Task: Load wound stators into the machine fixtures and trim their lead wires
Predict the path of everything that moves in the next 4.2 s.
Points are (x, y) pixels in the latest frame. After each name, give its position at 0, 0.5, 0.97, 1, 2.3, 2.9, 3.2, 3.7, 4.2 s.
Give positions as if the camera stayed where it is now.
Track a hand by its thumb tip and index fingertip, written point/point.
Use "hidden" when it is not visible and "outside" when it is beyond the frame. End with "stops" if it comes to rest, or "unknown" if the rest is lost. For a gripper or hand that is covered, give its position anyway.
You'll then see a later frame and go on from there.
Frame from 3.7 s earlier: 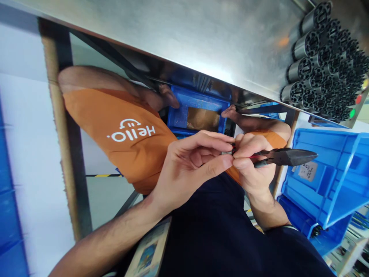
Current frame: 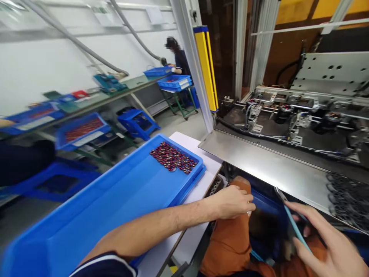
blue-handled wire cutters: (293, 219) (279, 168) (276, 166) stops
left hand: (245, 213)/(249, 210) (258, 208)/(259, 202) (253, 193)/(259, 181) (253, 193)/(259, 181) (272, 184)/(266, 183) (259, 182)/(265, 184) stops
right hand: (296, 233)/(288, 206) (280, 177)/(275, 165) (313, 240)/(301, 211) (313, 240)/(301, 211) (335, 218)/(320, 191) (329, 223)/(314, 196) (327, 221)/(312, 198) stops

